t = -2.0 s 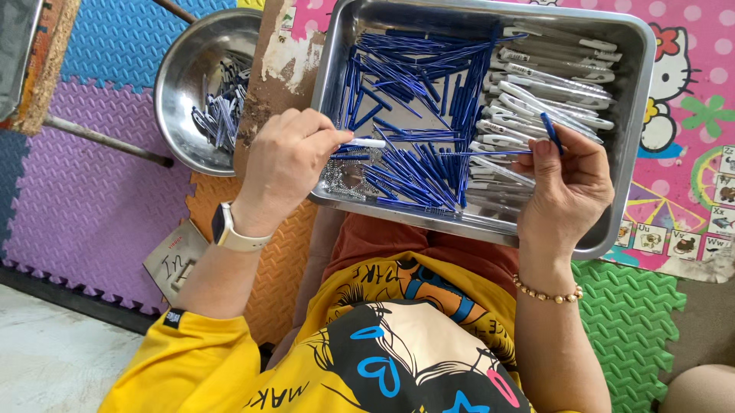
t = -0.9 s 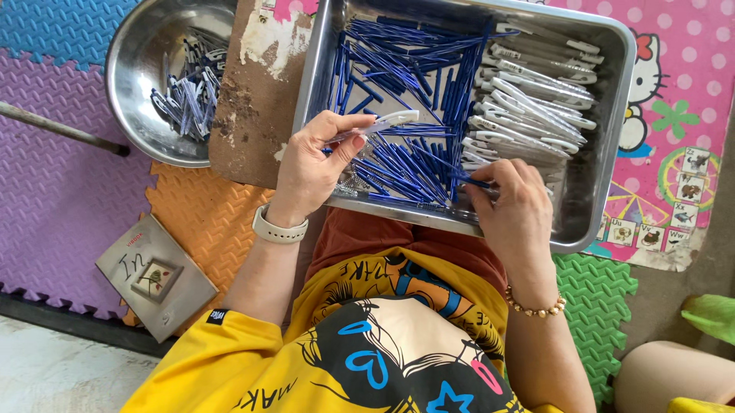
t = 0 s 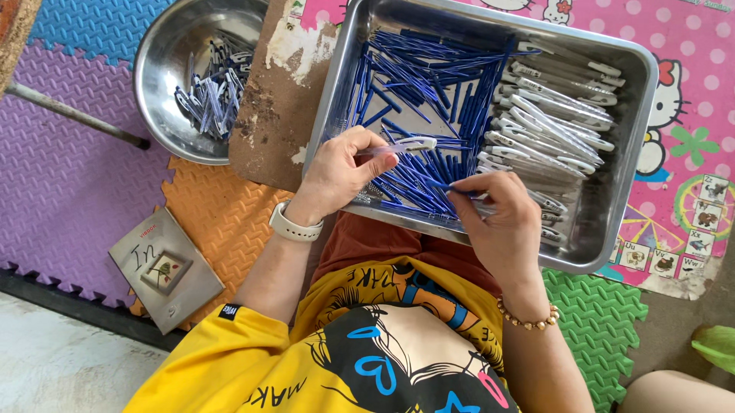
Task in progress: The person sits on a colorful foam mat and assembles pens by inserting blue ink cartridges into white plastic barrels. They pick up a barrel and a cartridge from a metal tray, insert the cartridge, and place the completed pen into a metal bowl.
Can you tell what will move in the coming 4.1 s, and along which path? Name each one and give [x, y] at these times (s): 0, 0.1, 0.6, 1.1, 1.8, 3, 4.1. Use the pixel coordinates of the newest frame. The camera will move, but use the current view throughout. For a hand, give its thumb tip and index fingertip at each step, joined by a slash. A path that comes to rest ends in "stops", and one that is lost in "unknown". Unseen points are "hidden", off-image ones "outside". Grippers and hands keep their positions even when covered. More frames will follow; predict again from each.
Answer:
white and clear pen barrel: [396, 147] [394, 145] [394, 141] [397, 143] [396, 147] [400, 155] [420, 146]
thin blue ink cartridge: [413, 192] [426, 180] [490, 156] [479, 153] [444, 146] hidden hidden
short blue pen plunger: [469, 193] [477, 182] [549, 162] [537, 160] [474, 144] [457, 153] [465, 138]
right hand: [453, 194]/[455, 187] [463, 183]/[479, 175] [540, 170]/[566, 174] [529, 164]/[554, 167] [480, 154]/[486, 148] [463, 158]/[477, 144] [473, 142]/[477, 133]

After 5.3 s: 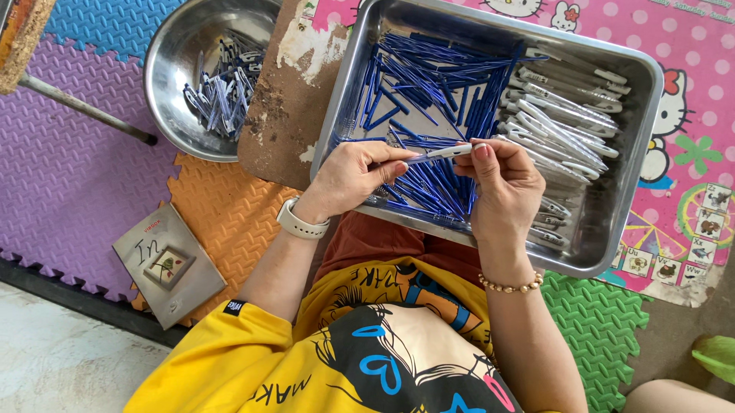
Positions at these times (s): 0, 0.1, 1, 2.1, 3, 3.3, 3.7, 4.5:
right hand: [482, 146]/[477, 142] [479, 145]/[474, 142] [482, 155]/[480, 159] [483, 154]/[473, 156] [484, 149]/[478, 146] [477, 151]/[474, 143] [473, 150]/[471, 143] [442, 163]/[457, 144]

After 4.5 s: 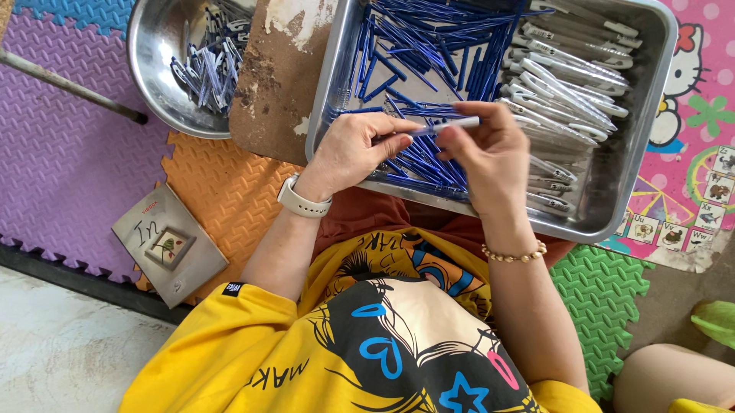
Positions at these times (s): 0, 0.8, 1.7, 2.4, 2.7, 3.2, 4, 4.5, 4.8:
white and clear pen barrel: [436, 127] [439, 128] [439, 126] [160, 24] hidden hidden hidden hidden hidden
thin blue ink cartridge: hidden hidden hidden hidden hidden hidden [418, 116] [453, 119] [649, 131]
left hand: [411, 133]/[424, 123] [415, 139]/[426, 127] [413, 140]/[426, 129] [165, 68]/[150, 34] [258, 53]/[253, 23] [396, 118]/[392, 113] [390, 114]/[389, 109] [429, 121]/[431, 123] [490, 111]/[484, 111]
right hand: [441, 130]/[457, 109] [441, 129]/[469, 94] [503, 112]/[487, 111] [448, 123]/[447, 122] [446, 124]/[445, 122] [444, 128]/[443, 123] [440, 131]/[448, 116] [470, 121]/[469, 109] [683, 137]/[689, 119]

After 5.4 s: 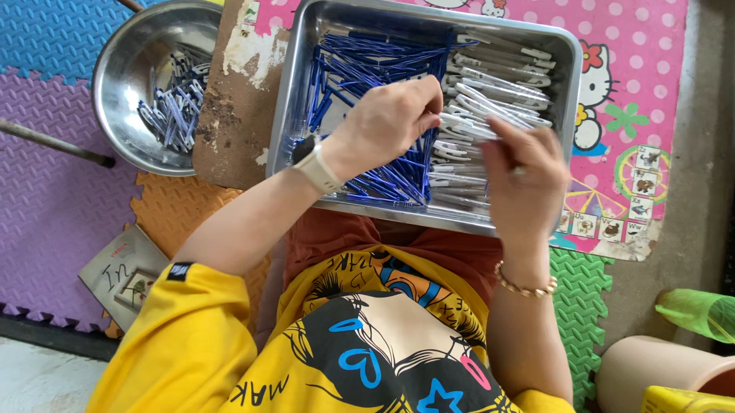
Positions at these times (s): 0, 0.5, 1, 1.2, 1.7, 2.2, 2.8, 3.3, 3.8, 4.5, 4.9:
white and clear pen barrel: [462, 125] [392, 99] [345, 115] [349, 116] [349, 117] [351, 119] [353, 121] [360, 131] [360, 131] [365, 142] [365, 144]
thin blue ink cartridge: hidden hidden [364, 131] [364, 131] [370, 129] [372, 128] [383, 114] [392, 106] [391, 109] [444, 97] [423, 107]
left hand: [438, 119]/[433, 114] [387, 116]/[380, 63] [340, 119]/[349, 112] [341, 120]/[352, 116] [345, 125]/[350, 115] [347, 130]/[350, 116] [349, 130]/[351, 119] [351, 137]/[364, 126] [350, 138]/[365, 127] [356, 145]/[372, 142] [355, 147]/[374, 142]
right hand: [486, 141]/[495, 118] [395, 105]/[398, 105] [380, 139]/[382, 127] [379, 132]/[386, 127] [385, 121]/[391, 112] [386, 119]/[389, 104] [385, 121]/[387, 113] [384, 108]/[393, 107] [383, 109]/[393, 112] [496, 71]/[468, 36] [471, 75]/[445, 38]

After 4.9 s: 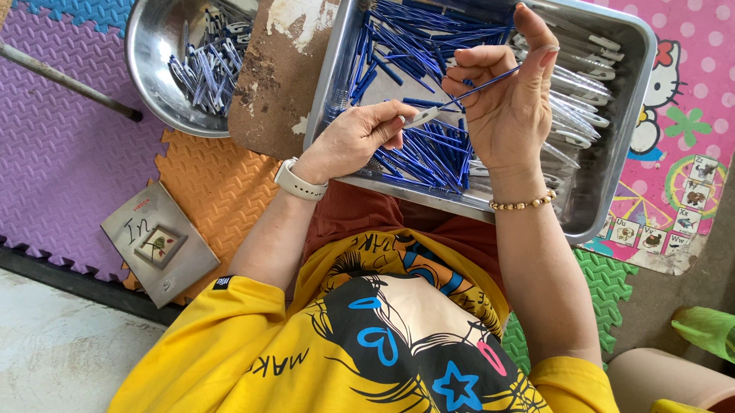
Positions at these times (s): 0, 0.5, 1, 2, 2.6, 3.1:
white and clear pen barrel: [409, 122] [398, 100] [397, 96] [405, 103] [407, 109] [411, 103]
thin blue ink cartridge: [482, 87] [426, 77] hidden hidden hidden hidden
left hand: [401, 123]/[420, 120] [388, 106]/[407, 99] [395, 111]/[409, 85] [393, 114]/[415, 95] [398, 121]/[415, 99] [400, 117]/[418, 92]
right hand: [545, 57]/[518, 12] [432, 87]/[428, 72] [440, 103]/[431, 84] [464, 70]/[474, 60] [435, 91]/[444, 99] [440, 79]/[447, 88]

